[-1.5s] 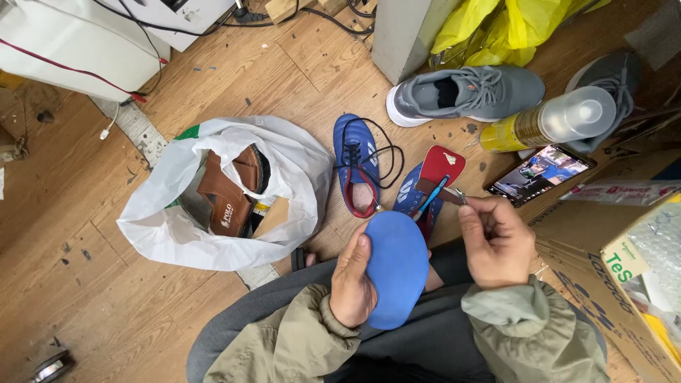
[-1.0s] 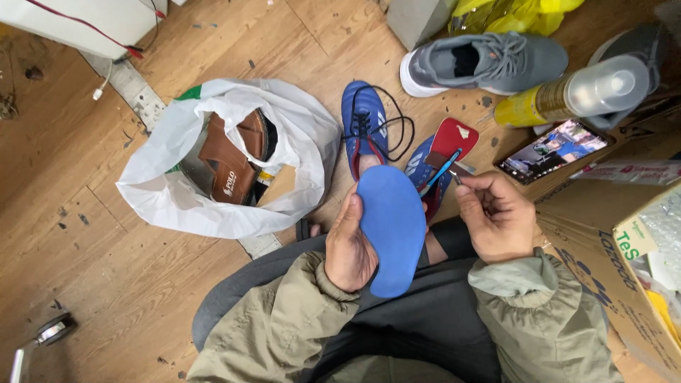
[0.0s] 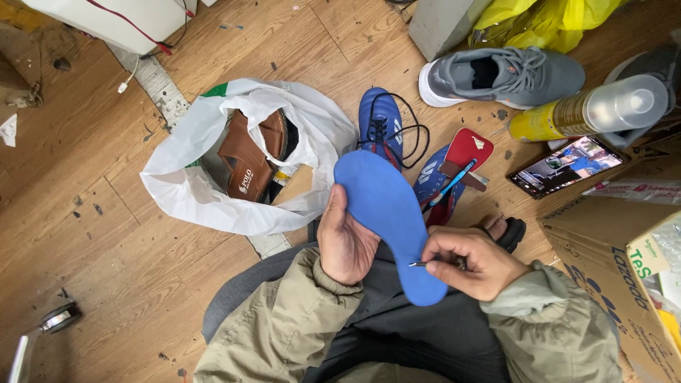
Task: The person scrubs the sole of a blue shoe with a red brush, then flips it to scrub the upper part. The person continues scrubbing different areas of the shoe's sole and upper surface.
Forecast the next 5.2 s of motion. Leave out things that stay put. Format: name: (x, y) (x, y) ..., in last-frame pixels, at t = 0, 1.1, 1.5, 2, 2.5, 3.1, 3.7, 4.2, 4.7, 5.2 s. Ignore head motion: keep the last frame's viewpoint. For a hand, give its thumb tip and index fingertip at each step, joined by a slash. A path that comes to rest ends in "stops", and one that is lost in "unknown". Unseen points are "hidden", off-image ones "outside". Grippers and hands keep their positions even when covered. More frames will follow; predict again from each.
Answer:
blue shoe sole with red tread patches: (393, 221) (453, 215) (449, 215) (444, 214) (448, 212) stops
wooden-handled awl: (449, 263) (505, 243) (496, 246) (494, 242) (491, 242) (494, 239) (494, 239) (496, 242) (499, 243) (506, 240)
left hand: (340, 189)/(359, 169) (413, 242)/(429, 201) (412, 258)/(431, 202) (414, 258)/(430, 204) (416, 259)/(432, 203) stops
right hand: (425, 265)/(426, 267) (462, 224)/(458, 216) (452, 223)/(454, 215) (458, 213)/(457, 211) (454, 221)/(454, 216) (462, 218)/(456, 213) (460, 216)/(457, 213) (457, 221)/(455, 217) (460, 218)/(461, 217) (471, 213)/(467, 208)

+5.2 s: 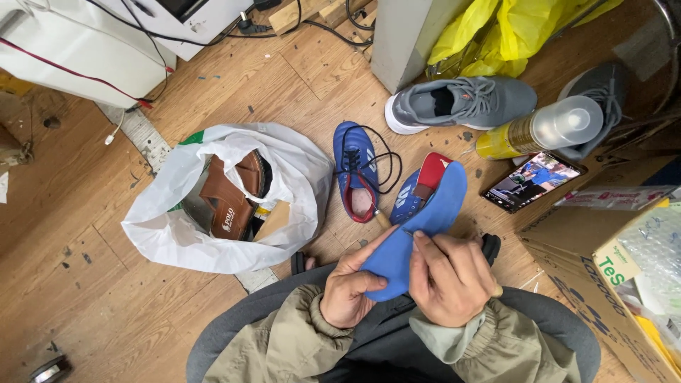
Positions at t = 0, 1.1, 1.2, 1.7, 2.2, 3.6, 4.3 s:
wooden-handled awl: (454, 263) (438, 267) stops
right hand: (420, 240)/(417, 235) (400, 250)/(399, 248) (407, 244)/(406, 241) (402, 250)/(403, 245) (410, 249)/(408, 243) (412, 248)/(408, 243) (406, 250)/(407, 246)

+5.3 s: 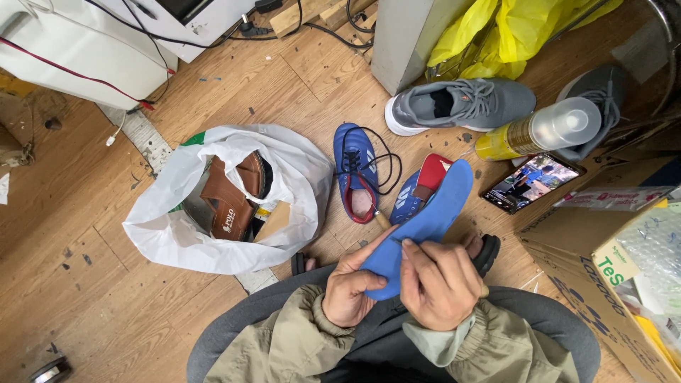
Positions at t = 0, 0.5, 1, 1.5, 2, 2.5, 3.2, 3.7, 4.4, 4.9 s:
blue shoe sole with red tread patches: (418, 231) (420, 231) (416, 231) (418, 231) (414, 232) (405, 235) (334, 212) (322, 209) (331, 209) (331, 212)
wooden-handled awl: (442, 266) (439, 271) (446, 267) (454, 264) (439, 273) (471, 250) hidden hidden (419, 251) (419, 251)
reddish-brown sandpaper strip: (424, 193) (424, 193) (424, 193) (424, 193) (424, 193) (424, 193) (424, 193) (424, 193) (458, 208) (467, 210)
left hand: (385, 283)/(397, 231) (384, 283)/(394, 229) (387, 281)/(397, 228) (386, 280)/(394, 230) (382, 279)/(391, 230) (373, 284)/(383, 229) (319, 260)/(310, 206) (307, 256)/(293, 199) (314, 257)/(302, 201) (314, 260)/(305, 204)
right hand: (405, 249)/(407, 244) (399, 257)/(402, 250) (410, 247)/(411, 245) (419, 242)/(417, 238) (406, 260)/(402, 251) (456, 215)/(453, 216) (412, 206)/(413, 203) (402, 203)/(412, 200) (438, 214)/(455, 189) (466, 207)/(464, 206)

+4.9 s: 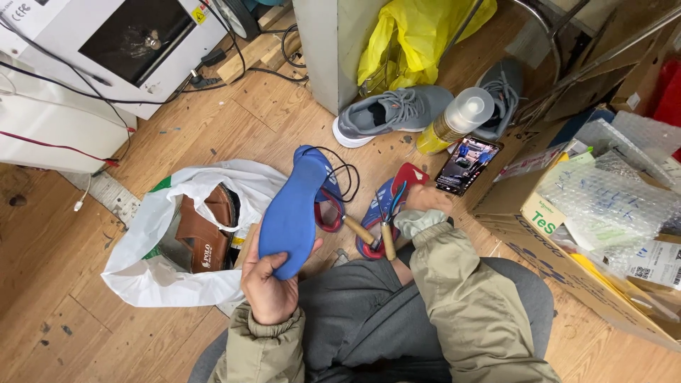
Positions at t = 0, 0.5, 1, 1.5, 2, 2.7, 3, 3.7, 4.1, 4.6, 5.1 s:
blue shoe sole with red tread patches: (293, 215) (297, 216) (301, 217) (322, 226) (332, 228) (345, 237) (345, 240) (347, 238) (345, 241) (356, 235) (341, 257)
reddish-brown sandpaper strip: (417, 197) (424, 190) (436, 180) (301, 224) (309, 207) (328, 202) (338, 201) (356, 191) (353, 195) (340, 214) (337, 211)
left hand: (284, 258)/(269, 213) (287, 259)/(271, 213) (291, 255)/(277, 214) (311, 265)/(309, 214) (327, 269)/(329, 217) (332, 274)/(334, 224) (332, 275)/(335, 226) (338, 277)/(336, 226) (337, 277)/(339, 228) (340, 273)/(343, 229) (334, 277)/(340, 228)
right hand: (422, 197)/(420, 197) (429, 197)/(428, 197) (409, 183)/(437, 197) (327, 228)/(321, 224) (326, 240)/(321, 235) (337, 226)/(336, 220) (336, 226)/(337, 221) (344, 228)/(349, 216) (344, 226)/(345, 222) (334, 249)/(330, 248) (340, 241)/(339, 232)

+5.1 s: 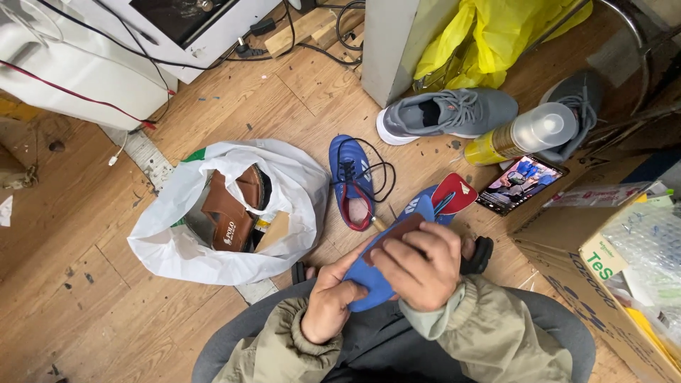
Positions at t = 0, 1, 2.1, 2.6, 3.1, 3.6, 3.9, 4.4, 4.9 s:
blue shoe sole with red tread patches: (375, 271) (375, 253) (387, 253) (374, 257) (374, 265) (376, 265) (378, 264) (376, 269) (382, 266)
reddish-brown sandpaper strip: (394, 236) (388, 229) (447, 223) (426, 218) (394, 236) (394, 237) (402, 232) (398, 240) (413, 225)
left hand: (365, 293)/(377, 239) (360, 292)/(368, 236) (349, 292)/(367, 238) (340, 282)/(392, 248) (354, 300)/(390, 262) (364, 301)/(391, 263) (365, 303)/(386, 266) (364, 307)/(386, 278) (367, 311)/(393, 263)
right hand: (381, 259)/(381, 248) (379, 247)/(379, 238) (443, 197)/(446, 200) (423, 220)/(428, 213) (379, 252)/(380, 248) (381, 253)/(382, 248) (384, 252)/(386, 246) (380, 270)/(383, 253) (396, 253)/(397, 239)

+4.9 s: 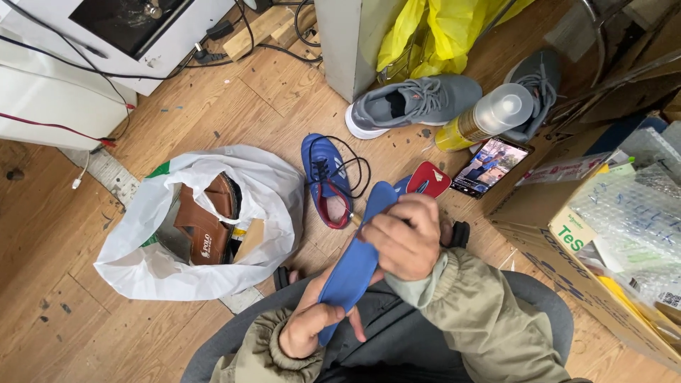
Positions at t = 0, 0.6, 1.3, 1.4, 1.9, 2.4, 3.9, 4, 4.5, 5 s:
blue shoe sole with red tread patches: (354, 264) (355, 266) (299, 258) (299, 260) (332, 199) (304, 245) (333, 272) stops
reddish-brown sandpaper strip: (378, 220) (378, 220) (378, 202) (376, 211) (361, 268) (367, 304) (369, 214) (352, 238) (390, 195) (355, 242)
left hand: (342, 311)/(366, 260) (346, 312)/(368, 269) (290, 303)/(301, 229) (289, 297)/(309, 236) (289, 270)/(289, 215) (270, 243)/(337, 234) (308, 242)/(357, 248) (309, 242)/(353, 248) (311, 244)/(363, 266) (314, 242)/(356, 247)
right hand: (363, 250)/(365, 235) (357, 255)/(361, 242) (382, 194)/(382, 197) (363, 219)/(364, 222) (352, 266)/(357, 270) (361, 307)/(368, 307) (341, 248)/(347, 248) (337, 275)/(337, 271) (355, 231)/(361, 235) (341, 288)/(342, 275)

